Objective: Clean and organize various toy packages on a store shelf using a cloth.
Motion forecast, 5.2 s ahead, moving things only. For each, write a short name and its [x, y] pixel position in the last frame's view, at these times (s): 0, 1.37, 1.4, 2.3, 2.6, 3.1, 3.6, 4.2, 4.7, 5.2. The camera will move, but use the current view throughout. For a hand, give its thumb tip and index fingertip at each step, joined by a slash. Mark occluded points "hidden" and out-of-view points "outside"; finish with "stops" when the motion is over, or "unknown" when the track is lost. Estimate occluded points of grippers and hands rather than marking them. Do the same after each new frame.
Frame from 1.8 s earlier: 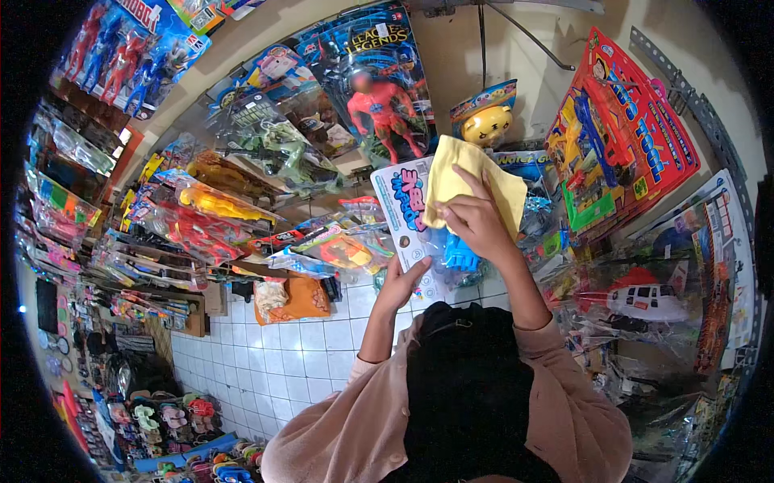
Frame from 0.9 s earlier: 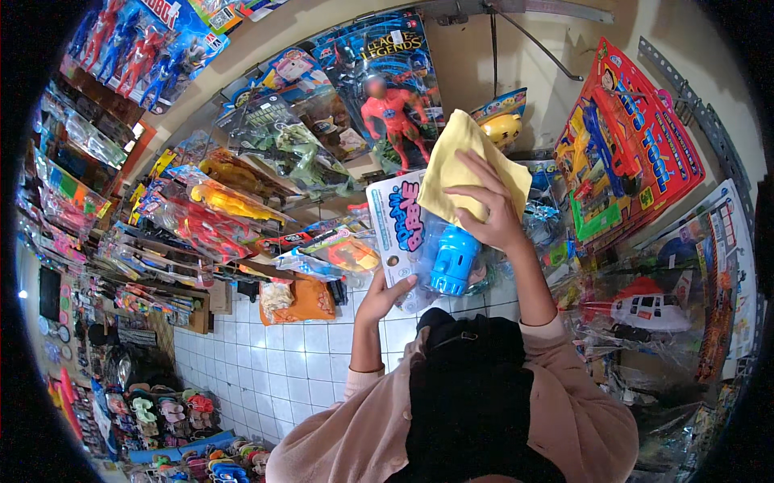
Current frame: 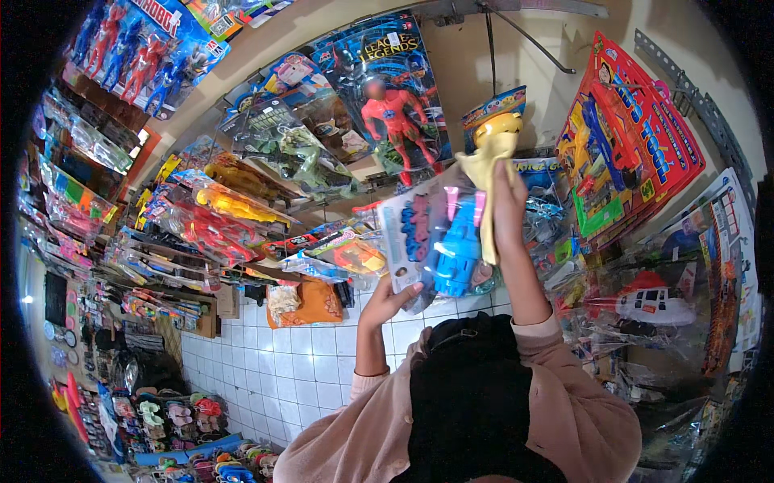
blue bubble gun toy package: [450, 237] [427, 210] [427, 210] [418, 213] [429, 217] [430, 215] [433, 212] [452, 226] [431, 263] [456, 250]
yellow cloth: [490, 175] [507, 229] [508, 229] [498, 253] [502, 264] [502, 274] [489, 298] [520, 261] [480, 212] [498, 216]
left hand: [416, 287]/[417, 275] [412, 257]/[387, 215] [412, 257]/[387, 214] [393, 252]/[363, 231] [407, 265]/[380, 238] [392, 270]/[359, 236] [400, 257]/[384, 241] [408, 229]/[408, 223] [427, 233]/[423, 230] [430, 226]/[428, 226]
right hand: [502, 162]/[489, 163] [486, 207]/[502, 184] [488, 207]/[503, 184] [480, 234]/[499, 210] [491, 238]/[502, 216] [498, 231]/[488, 220] [508, 239]/[490, 232] [543, 249]/[529, 244] [458, 249]/[463, 214] [512, 206]/[501, 192]

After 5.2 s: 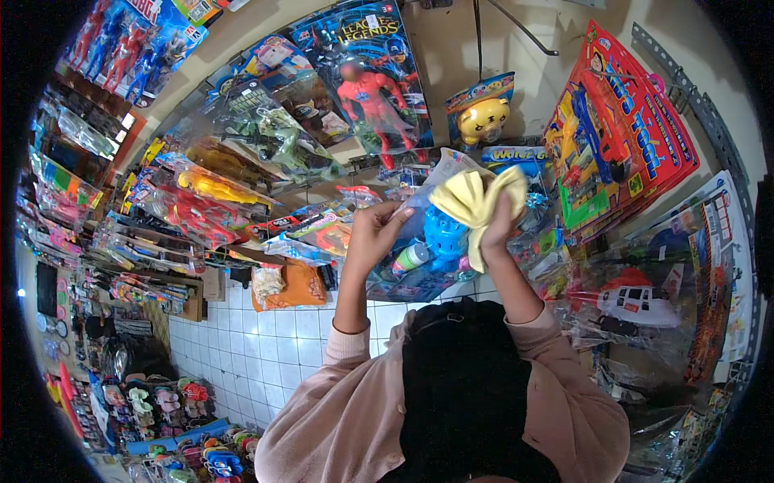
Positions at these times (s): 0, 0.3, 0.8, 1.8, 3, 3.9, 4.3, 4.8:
blue bubble gun toy package: [435, 235] [436, 231] [442, 233] [397, 232] [366, 220] [372, 212] [381, 214] [366, 215]
yellow cloth: [480, 203] [537, 181] [474, 183] [435, 145] [432, 120] [421, 120] [440, 132] [407, 173]
left hand: [409, 211]/[408, 210] [397, 213]/[397, 212] [411, 218]/[408, 209] [363, 217]/[363, 209] [318, 210]/[320, 203] [318, 204]/[322, 197] [327, 209]/[331, 202] [314, 211]/[319, 206]
right hand: [495, 193]/[485, 178] [574, 169]/[547, 147] [438, 179]/[450, 172] [481, 117]/[447, 123] [478, 89]/[447, 91] [458, 77]/[437, 106] [471, 112]/[455, 115] [402, 175]/[410, 135]

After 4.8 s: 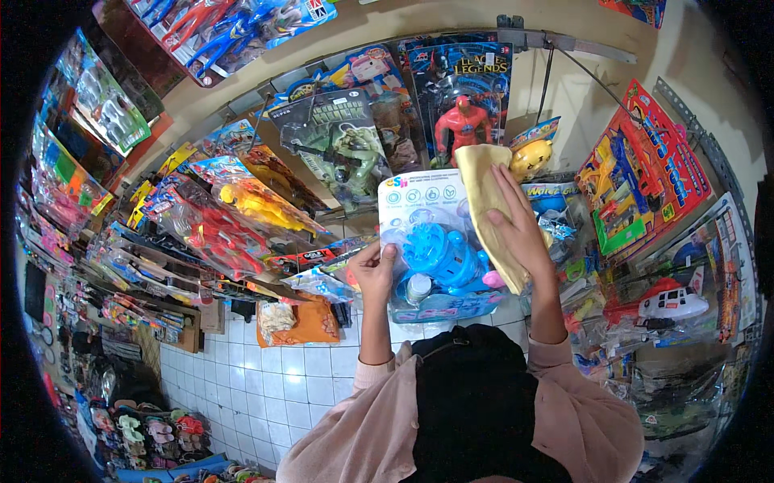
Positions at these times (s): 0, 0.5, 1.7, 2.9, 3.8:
blue bubble gun toy package: [445, 248] [452, 245] [450, 274] [433, 251] [468, 239]
yellow cloth: [493, 208] [529, 235] [481, 234] [546, 222] [568, 211]
left hand: [391, 243]/[391, 238] [390, 247]/[386, 240] [445, 251]/[419, 252] [387, 247]/[381, 253] [396, 209]/[372, 194]
right hand: [489, 209]/[496, 172] [516, 223]/[517, 197] [461, 227]/[472, 213] [569, 214]/[549, 203] [540, 222]/[551, 193]

